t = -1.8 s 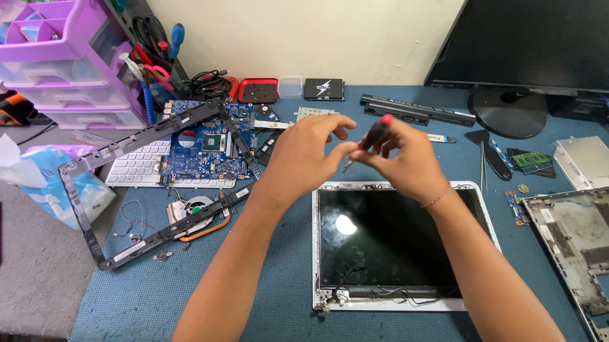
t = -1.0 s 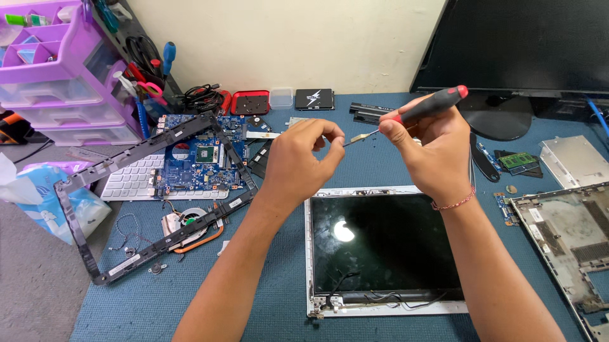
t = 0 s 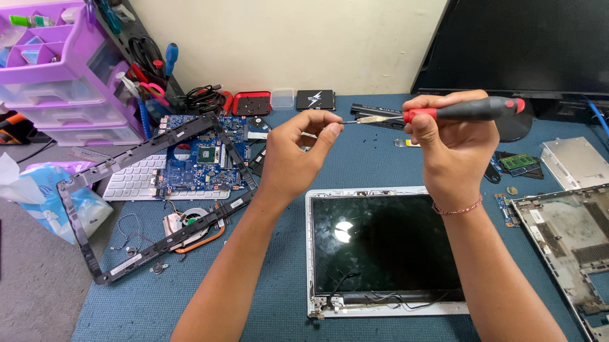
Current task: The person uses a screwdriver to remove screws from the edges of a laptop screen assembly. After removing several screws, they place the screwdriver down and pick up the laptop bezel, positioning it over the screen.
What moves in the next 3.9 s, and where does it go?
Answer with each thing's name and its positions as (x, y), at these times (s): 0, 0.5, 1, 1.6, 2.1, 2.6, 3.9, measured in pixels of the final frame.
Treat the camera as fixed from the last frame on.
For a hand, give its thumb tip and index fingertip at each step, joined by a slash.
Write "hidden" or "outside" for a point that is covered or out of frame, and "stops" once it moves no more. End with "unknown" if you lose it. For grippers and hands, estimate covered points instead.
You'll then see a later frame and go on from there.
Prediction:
red and black screwdriver: (440, 113) (442, 119) (448, 118) (434, 120) (463, 111) (465, 113) (444, 121)
left hand: (336, 126)/(339, 120) (339, 129)/(341, 122) (340, 130)/(342, 127) (348, 136)/(352, 132) (353, 136)/(353, 133) (350, 133)/(350, 127) (339, 127)/(337, 117)
right hand: (418, 110)/(437, 100) (414, 120)/(438, 108) (422, 119)/(447, 107) (401, 132)/(425, 111) (442, 114)/(462, 101) (447, 119)/(468, 101) (424, 127)/(454, 112)

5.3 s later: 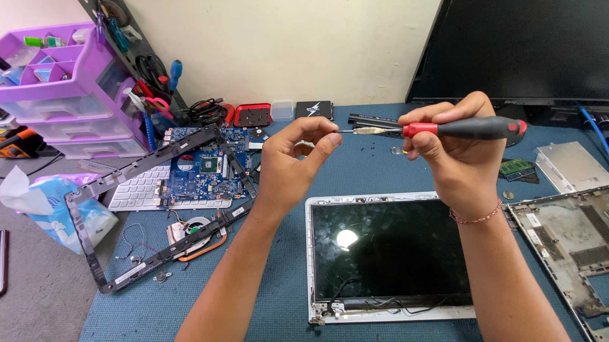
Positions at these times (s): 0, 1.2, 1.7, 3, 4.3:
red and black screwdriver: (438, 129) (386, 242) (355, 273) (352, 312) (349, 300)
left hand: (336, 137)/(336, 132) (338, 341)/(327, 295) (333, 337)/(330, 311) (359, 325)/(357, 325) (372, 329)/(356, 303)
right hand: (417, 133)/(444, 121) (376, 258)/(377, 239) (346, 289)/(348, 268) (336, 312)/(347, 296) (338, 304)/(349, 289)

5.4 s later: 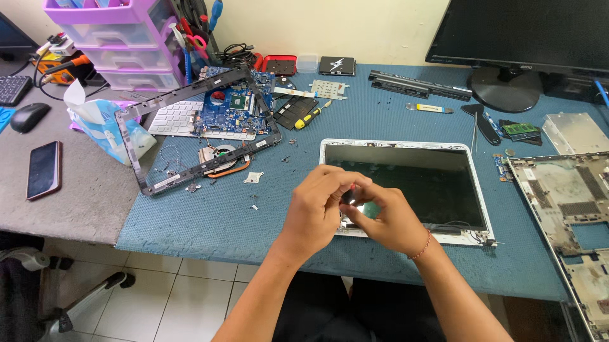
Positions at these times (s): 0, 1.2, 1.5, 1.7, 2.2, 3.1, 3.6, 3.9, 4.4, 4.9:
red and black screwdriver: (349, 196) (349, 196) (358, 181) (419, 134) (472, 120) (468, 122) (441, 127) (435, 127) (361, 144) (332, 123)
white laptop screen assembly: (402, 190) (402, 190) (402, 190) (402, 190) (401, 185) (391, 202) (385, 193) (386, 193) (383, 187) (383, 187)
left hand: (351, 181)/(366, 185) (353, 183)/(351, 182) (352, 168)/(349, 146) (339, 127)/(342, 116) (338, 143)/(339, 134) (322, 146)/(311, 134) (321, 134)/(324, 132) (321, 131)/(325, 128) (285, 124)/(280, 119) (264, 151)/(260, 136)
right hand: (348, 210)/(346, 200) (339, 211)/(349, 196) (350, 193)/(361, 178) (402, 135)/(415, 125) (475, 109)/(475, 112) (482, 106)/(467, 110) (443, 125)/(448, 117) (435, 129)/(439, 115) (360, 148)/(349, 136) (329, 124)/(321, 118)

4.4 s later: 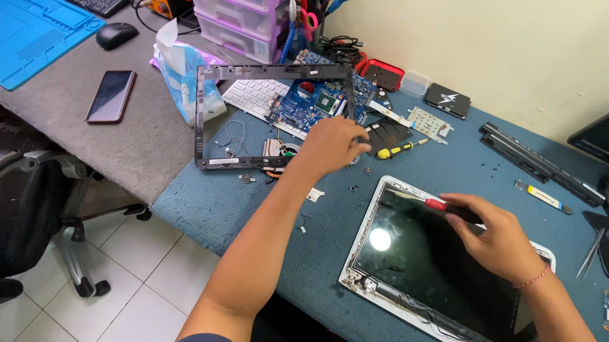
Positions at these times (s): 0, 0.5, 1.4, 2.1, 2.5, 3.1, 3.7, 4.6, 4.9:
red and black screwdriver: (443, 206) (417, 163) hidden (409, 170) stops
black laptop bezel: (278, 117) (280, 115) (311, 106) (480, 95) (531, 140) (519, 150) (525, 150) (534, 147) (529, 145)
left hand: (369, 150)/(365, 142) (331, 168)/(333, 148) (354, 166)/(358, 158) (372, 102)/(347, 61) (394, 134)/(409, 130) (397, 141)/(401, 131) (407, 175)/(415, 132) (398, 167)/(404, 128) (396, 166)/(406, 133)
right hand: (449, 219)/(440, 199) (419, 170)/(411, 157) (394, 155)/(394, 144) (540, 199)/(546, 194) (572, 243)/(580, 234) (566, 243)/(574, 236) (569, 244)/(577, 237) (578, 242)/(590, 237) (574, 242)/(582, 237)

